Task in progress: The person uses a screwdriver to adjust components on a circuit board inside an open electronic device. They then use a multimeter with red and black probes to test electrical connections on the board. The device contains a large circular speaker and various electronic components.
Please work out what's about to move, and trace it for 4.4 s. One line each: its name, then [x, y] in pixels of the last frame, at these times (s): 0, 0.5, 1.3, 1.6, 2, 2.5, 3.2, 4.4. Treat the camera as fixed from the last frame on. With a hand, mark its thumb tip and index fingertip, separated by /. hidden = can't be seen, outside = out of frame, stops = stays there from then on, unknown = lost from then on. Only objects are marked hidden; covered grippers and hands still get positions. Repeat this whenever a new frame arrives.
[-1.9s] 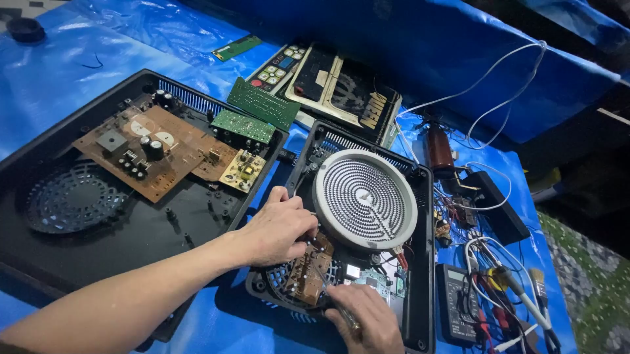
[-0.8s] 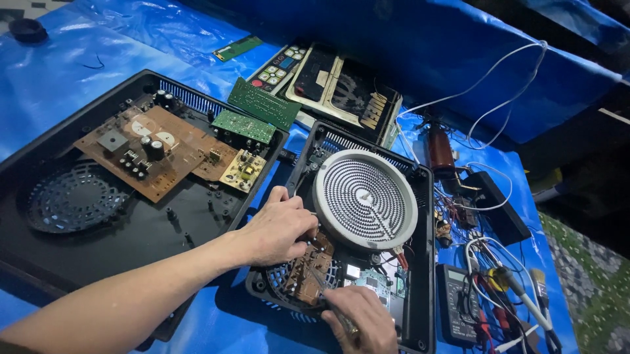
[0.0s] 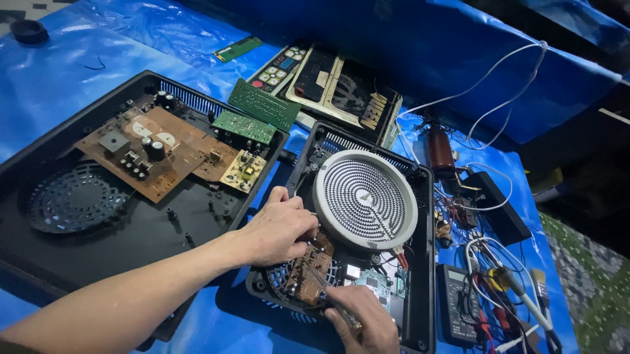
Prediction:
clear-handled screwdriver: [338, 305] [352, 302] [348, 305] [341, 311] [354, 306] [354, 300] [357, 301] [350, 306]
right hand: [325, 310]/[328, 289] [341, 305]/[341, 284] [333, 304]/[335, 285] [327, 312]/[329, 292] [340, 305]/[341, 288] [344, 300]/[342, 281] [348, 301]/[345, 282] [334, 305]/[334, 280]

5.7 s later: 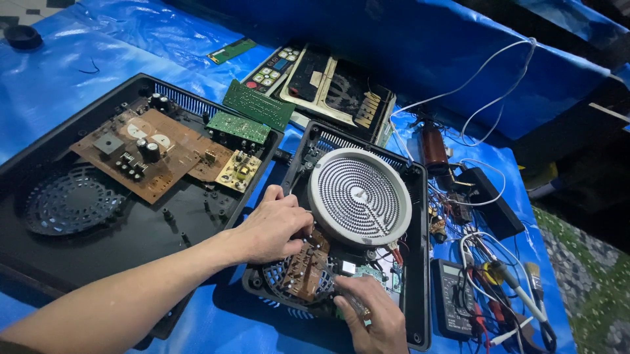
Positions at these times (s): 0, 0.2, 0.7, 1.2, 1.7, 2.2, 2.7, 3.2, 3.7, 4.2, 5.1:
clear-handled screwdriver: [349, 297] [350, 297] [355, 288] [355, 293] [339, 314] [347, 302] [348, 301] [347, 303] [344, 298] stops
right hand: [336, 299]/[336, 278] [334, 299]/[335, 278] [349, 293]/[346, 278] [344, 294]/[343, 277] [326, 307]/[327, 297] [335, 302]/[333, 283] [334, 302]/[331, 283] [335, 302]/[331, 284] [333, 300]/[333, 281] [336, 298]/[340, 278] [338, 299]/[336, 281]

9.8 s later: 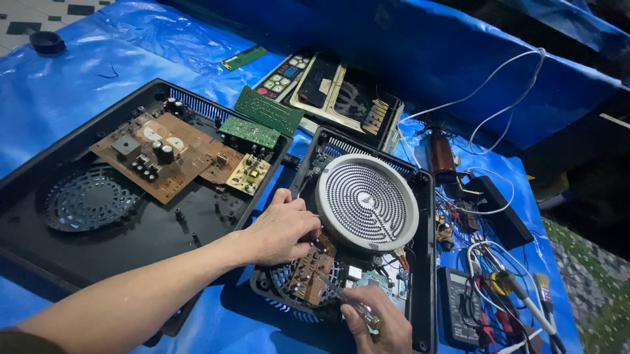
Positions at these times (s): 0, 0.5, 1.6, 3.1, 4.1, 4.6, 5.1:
clear-handled screwdriver: [354, 304] [358, 303] [351, 307] [341, 308] [349, 305] [445, 272] hidden
right hand: [345, 305]/[342, 292] [351, 303]/[347, 291] [337, 305]/[338, 282] [327, 309]/[331, 287] [334, 303]/[336, 281] [448, 268]/[446, 256] [435, 280]/[434, 268]

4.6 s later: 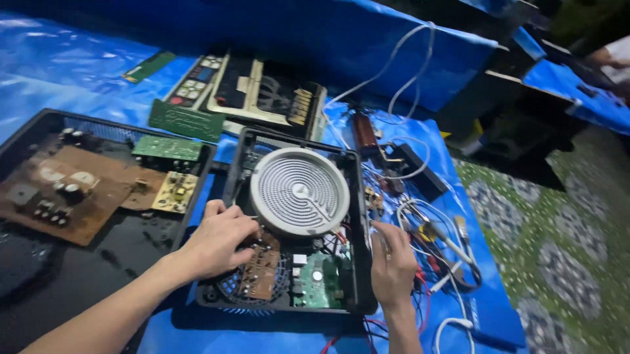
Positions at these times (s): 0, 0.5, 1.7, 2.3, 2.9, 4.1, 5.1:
red multimeter probe: hidden hidden hidden hidden hidden [296, 267] [298, 250]
left hand: [251, 251]/[252, 240] [249, 250]/[249, 241] [247, 252]/[247, 244] [248, 251]/[247, 243] [250, 249]/[250, 242] [294, 272]/[298, 264] [290, 269]/[288, 259]
right hand: [376, 235]/[373, 226] [370, 247]/[369, 236] [432, 264]/[428, 278] [392, 304]/[389, 305] [363, 320]/[365, 313] [322, 284]/[313, 259] [291, 261]/[289, 239]

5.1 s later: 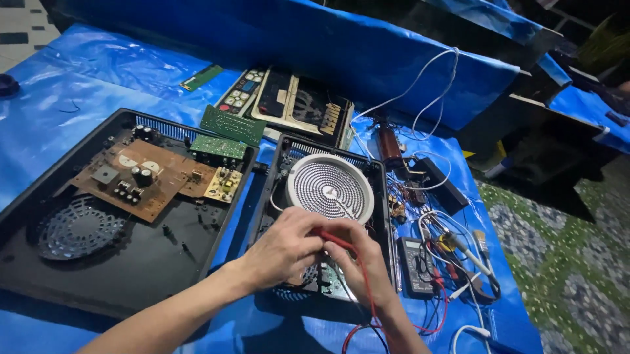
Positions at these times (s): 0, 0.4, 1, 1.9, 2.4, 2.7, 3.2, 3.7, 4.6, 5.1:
red multimeter probe: [333, 238] [319, 216] [333, 254] [323, 250] [324, 252] [322, 256] [322, 258] [323, 254] [320, 245] [325, 239]
black multimeter probe: [330, 261] [317, 239] [316, 253] [270, 247] [273, 251] [272, 251] [271, 252] [270, 252] [277, 236] [275, 227]
left hand: [324, 254]/[322, 246] [309, 224]/[310, 222] [310, 261]/[324, 246] [281, 250]/[286, 244] [280, 255]/[288, 246] [282, 255]/[289, 248] [282, 256]/[288, 249] [279, 256]/[288, 248] [290, 243]/[295, 233] [289, 234]/[291, 230]
right hand: [326, 246]/[325, 227] [310, 242]/[312, 208] [323, 259]/[314, 243] [319, 255]/[314, 246] [318, 256]/[315, 249] [313, 260]/[315, 255] [315, 263]/[314, 254] [317, 259]/[315, 250] [316, 250]/[312, 241] [323, 246]/[320, 235]

